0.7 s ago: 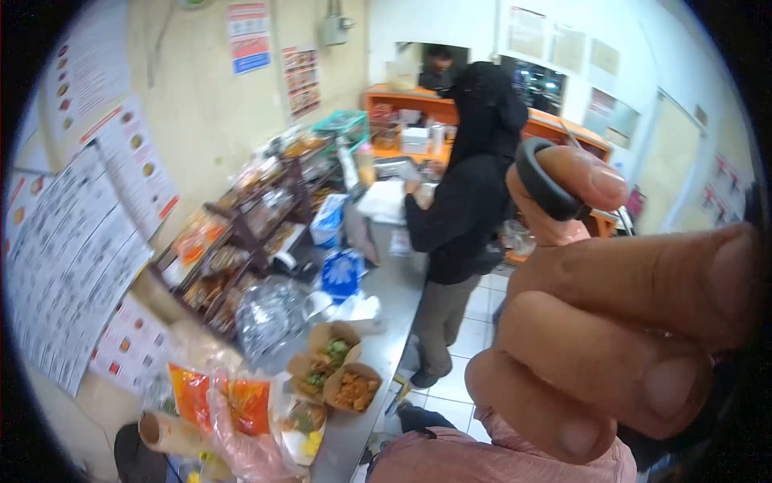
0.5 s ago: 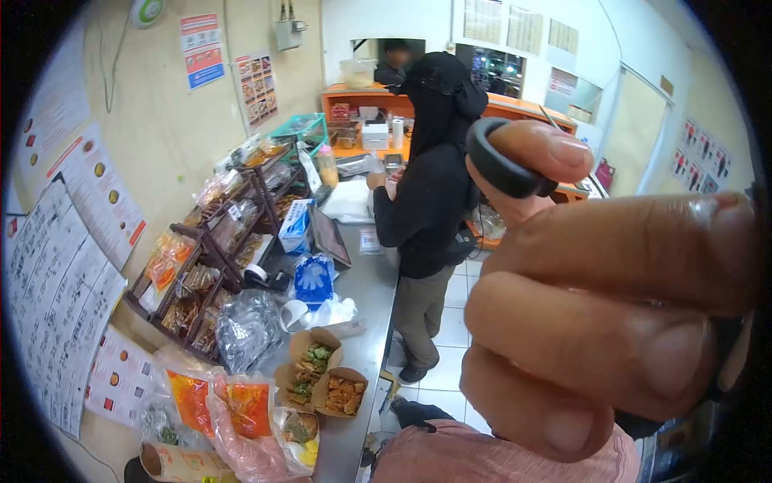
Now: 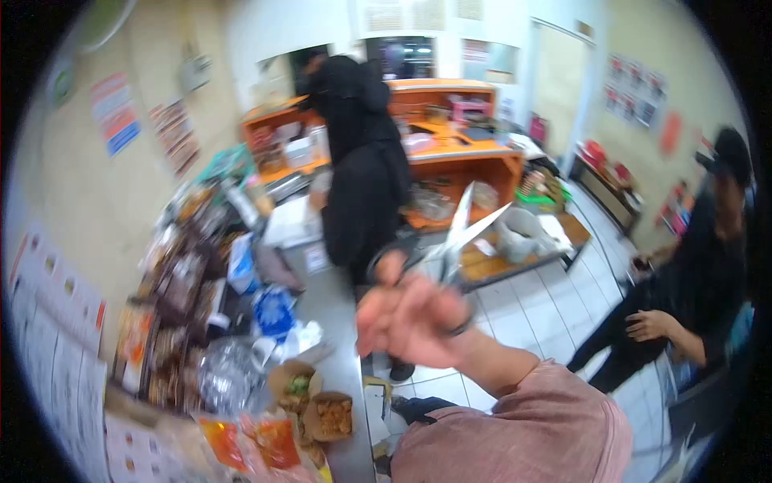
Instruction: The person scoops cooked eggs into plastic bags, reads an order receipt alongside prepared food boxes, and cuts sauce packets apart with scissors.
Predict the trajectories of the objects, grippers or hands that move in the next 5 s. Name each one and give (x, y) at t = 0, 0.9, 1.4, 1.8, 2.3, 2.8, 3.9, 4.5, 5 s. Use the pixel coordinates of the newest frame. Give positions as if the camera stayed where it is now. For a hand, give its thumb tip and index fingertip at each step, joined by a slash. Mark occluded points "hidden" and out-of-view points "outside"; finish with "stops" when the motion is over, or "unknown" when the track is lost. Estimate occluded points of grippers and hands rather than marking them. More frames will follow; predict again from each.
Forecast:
black-handled scissors: (450, 248) (490, 359) (569, 387) (584, 393) (576, 393) (553, 360) (347, 378) (345, 383) (354, 331)
joined orange sauce packets: (250, 443) (455, 385) (543, 388) (554, 383) (540, 385) (493, 371) (310, 410) (311, 413) (320, 350)
left hand: (291, 405)/(278, 385) (459, 378)/(447, 371) (555, 361)/(549, 348) (560, 373)/(555, 364) (547, 380)/(537, 368) (486, 388)/(481, 372) (315, 413)/(291, 393) (317, 417)/(289, 395) (311, 357)/(303, 344)
right hand: (455, 292)/(393, 278) (486, 381)/(496, 381) (566, 403)/(575, 403) (581, 406)/(595, 407) (575, 407)/(582, 409) (566, 382)/(567, 367) (375, 379)/(376, 355) (369, 385)/(372, 362) (373, 331)/(380, 322)

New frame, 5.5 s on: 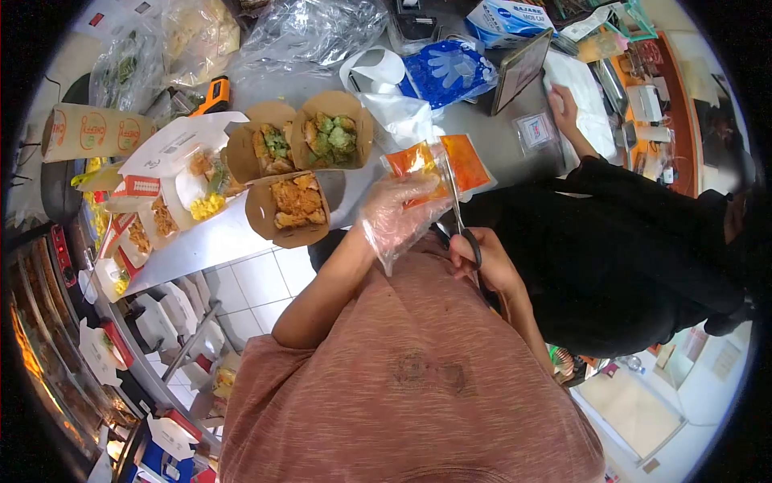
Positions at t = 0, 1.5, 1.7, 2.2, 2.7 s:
left hand: (433, 186)/(440, 165) (383, 159)/(424, 154) (391, 149)/(433, 147) (407, 145)/(447, 136) (401, 135)/(474, 147)
right hand: (449, 239)/(456, 258) (458, 222)/(457, 246) (472, 227)/(459, 252) (467, 224)/(460, 248) (442, 219)/(449, 246)

